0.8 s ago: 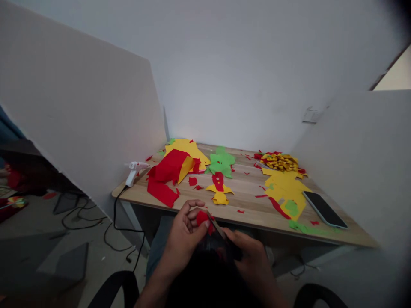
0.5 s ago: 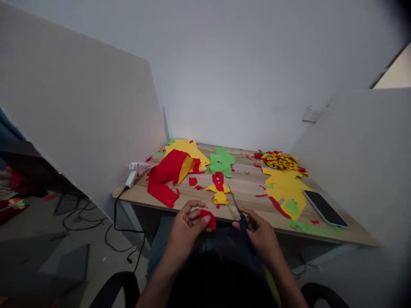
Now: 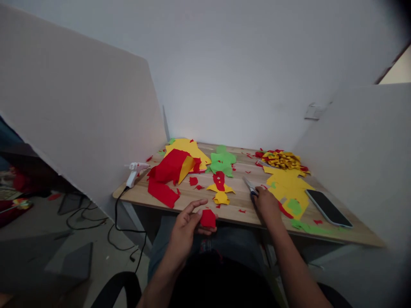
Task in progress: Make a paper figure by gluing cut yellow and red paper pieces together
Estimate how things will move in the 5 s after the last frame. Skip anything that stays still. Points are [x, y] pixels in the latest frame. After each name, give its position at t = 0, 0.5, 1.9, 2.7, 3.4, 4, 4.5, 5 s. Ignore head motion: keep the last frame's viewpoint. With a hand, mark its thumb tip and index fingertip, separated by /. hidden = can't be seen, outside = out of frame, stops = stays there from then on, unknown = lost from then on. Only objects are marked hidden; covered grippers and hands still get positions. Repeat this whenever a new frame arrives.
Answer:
small red paper cutout: [208, 219] [208, 217] [213, 224] [212, 228] [215, 222] [210, 216] [208, 216] [205, 216]
dark-handled scissors: [253, 192] [255, 196] [255, 196] [255, 196] [255, 196] [252, 194] [255, 196] [231, 231]
left hand: [207, 209]/[206, 201] [205, 208]/[204, 199] [211, 212]/[211, 210] [212, 215]/[205, 204] [215, 219]/[219, 207] [209, 214]/[210, 207] [204, 211]/[207, 205] [202, 211]/[203, 207]
right hand: [256, 195]/[257, 189] [230, 218]/[228, 207] [214, 221]/[217, 208] [219, 218]/[218, 211] [226, 207]/[224, 204] [254, 196]/[256, 191] [255, 198]/[254, 190] [226, 248]/[227, 225]

